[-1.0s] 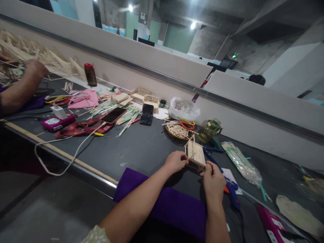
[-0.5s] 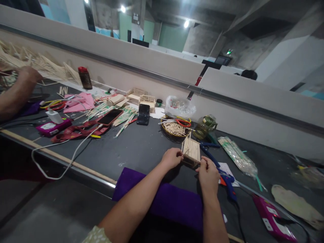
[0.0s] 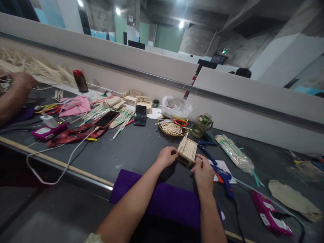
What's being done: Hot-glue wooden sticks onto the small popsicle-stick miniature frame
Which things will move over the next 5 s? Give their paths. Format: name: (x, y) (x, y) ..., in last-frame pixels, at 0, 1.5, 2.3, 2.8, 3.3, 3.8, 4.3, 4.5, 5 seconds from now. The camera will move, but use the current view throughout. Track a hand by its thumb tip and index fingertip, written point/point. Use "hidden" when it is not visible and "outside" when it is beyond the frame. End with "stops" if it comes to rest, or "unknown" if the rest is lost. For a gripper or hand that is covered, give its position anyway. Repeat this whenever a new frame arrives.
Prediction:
miniature wooden stick frame: (187, 151) (182, 144) (181, 143) (182, 143) (182, 144) (182, 145) (179, 144) stops
left hand: (176, 156)/(178, 155) (173, 137)/(170, 136) (175, 140)/(176, 140) (173, 143)/(174, 143) (169, 136)/(169, 138) (173, 137)/(173, 139) (176, 142)/(177, 144) stops
right hand: (197, 158)/(196, 155) (203, 148)/(198, 145) (188, 144)/(186, 147) (192, 144)/(187, 141) (213, 139)/(207, 138) (196, 141)/(193, 140) (185, 143)/(181, 142) stops

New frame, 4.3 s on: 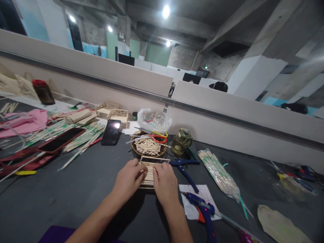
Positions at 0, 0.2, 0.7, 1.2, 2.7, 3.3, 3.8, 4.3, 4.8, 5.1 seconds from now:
left hand: (145, 171)/(148, 173) (144, 172)/(148, 172) (144, 171)/(149, 170) (141, 162)/(138, 159) (141, 160)/(138, 154) (138, 160)/(134, 154) (132, 155)/(129, 152) (136, 159)/(135, 157) (140, 163)/(139, 161) (140, 163)/(138, 161)
right hand: (158, 171)/(153, 169) (156, 170)/(152, 166) (158, 171)/(150, 169) (180, 171)/(175, 163) (178, 169)/(171, 165) (177, 169)/(172, 163) (177, 165)/(176, 167) (176, 168)/(171, 165) (171, 170)/(166, 166) (171, 171)/(167, 167)

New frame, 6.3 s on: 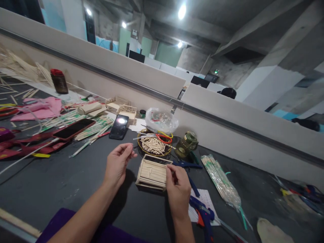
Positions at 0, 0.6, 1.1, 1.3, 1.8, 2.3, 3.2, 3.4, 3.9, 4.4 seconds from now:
blue hot glue gun: (203, 211) (203, 211) (203, 211) (203, 210) (210, 209) (219, 201) (174, 193) (179, 193) (208, 206) hidden
short wooden stick piece: (168, 167) (157, 172) (138, 147) (140, 148) (135, 150) (138, 155) (146, 164) (146, 164) (146, 162) (144, 159)
left hand: (134, 146)/(133, 145) (155, 178)/(159, 172) (140, 149)/(138, 149) (141, 151)/(139, 149) (137, 151)/(136, 149) (139, 157)/(138, 154) (147, 163)/(146, 162) (147, 164)/(147, 162) (147, 161)/(146, 163) (145, 158)/(142, 160)
right hand: (169, 170)/(166, 169) (165, 178)/(163, 169) (225, 220)/(222, 218) (212, 227)/(211, 227) (211, 218)/(212, 222) (209, 202)/(203, 204) (168, 197)/(169, 194) (173, 197)/(172, 198) (208, 212)/(206, 227) unknown

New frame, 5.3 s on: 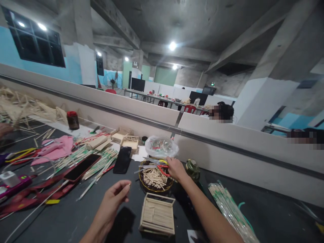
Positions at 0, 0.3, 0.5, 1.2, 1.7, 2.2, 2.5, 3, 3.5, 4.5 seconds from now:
red and yellow scissors: (163, 166) (168, 170) (175, 163) (166, 154) (167, 154) (168, 155) stops
short wooden stick piece: (130, 183) (138, 163) (145, 154) (156, 142) (159, 140) stops
left hand: (132, 186)/(131, 182) (140, 165)/(139, 162) (147, 156)/(145, 154) (160, 143)/(159, 144) (161, 142)/(160, 141) (161, 143)/(160, 144) (159, 144)/(159, 145) (160, 144)/(159, 143) (157, 146)/(159, 146) (162, 144)/(159, 143)
right hand: (171, 168)/(168, 162) (171, 177)/(166, 167) (172, 168)/(170, 163) (166, 157)/(165, 151) (167, 154)/(165, 153) (168, 155)/(167, 152) stops

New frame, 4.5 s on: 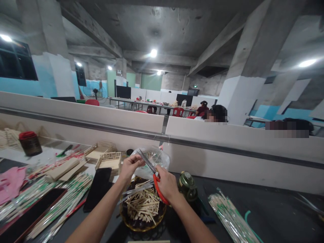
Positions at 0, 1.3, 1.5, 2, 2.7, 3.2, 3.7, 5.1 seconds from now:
red and yellow scissors: (156, 175) (157, 176) (159, 173) (195, 230) outside outside stops
short wooden stick piece: (141, 157) (142, 159) (143, 159) (123, 174) outside outside outside hidden
left hand: (145, 161)/(143, 161) (145, 162)/(143, 161) (145, 161)/(143, 160) (125, 179)/(124, 174) outside outside outside outside
right hand: (157, 176)/(155, 172) (157, 175)/(155, 173) (159, 174)/(158, 173) (198, 241)/(190, 216) outside outside outside outside

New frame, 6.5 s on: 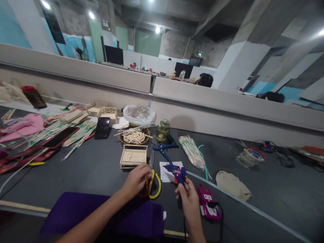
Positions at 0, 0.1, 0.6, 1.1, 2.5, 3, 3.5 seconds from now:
blue hot glue gun: (177, 173) (177, 171) (167, 158) (141, 156) (138, 161) stops
short wooden stick piece: hidden (141, 166) (114, 143) (113, 147) (117, 150) stops
left hand: (150, 173)/(153, 177) (139, 167)/(141, 168) (114, 145)/(114, 143) (114, 148)/(113, 148) (117, 150)/(117, 153) stops
right hand: (180, 184)/(181, 177) (179, 184)/(182, 177) (158, 166)/(158, 161) (133, 161)/(136, 159) (132, 165)/(135, 162) stops

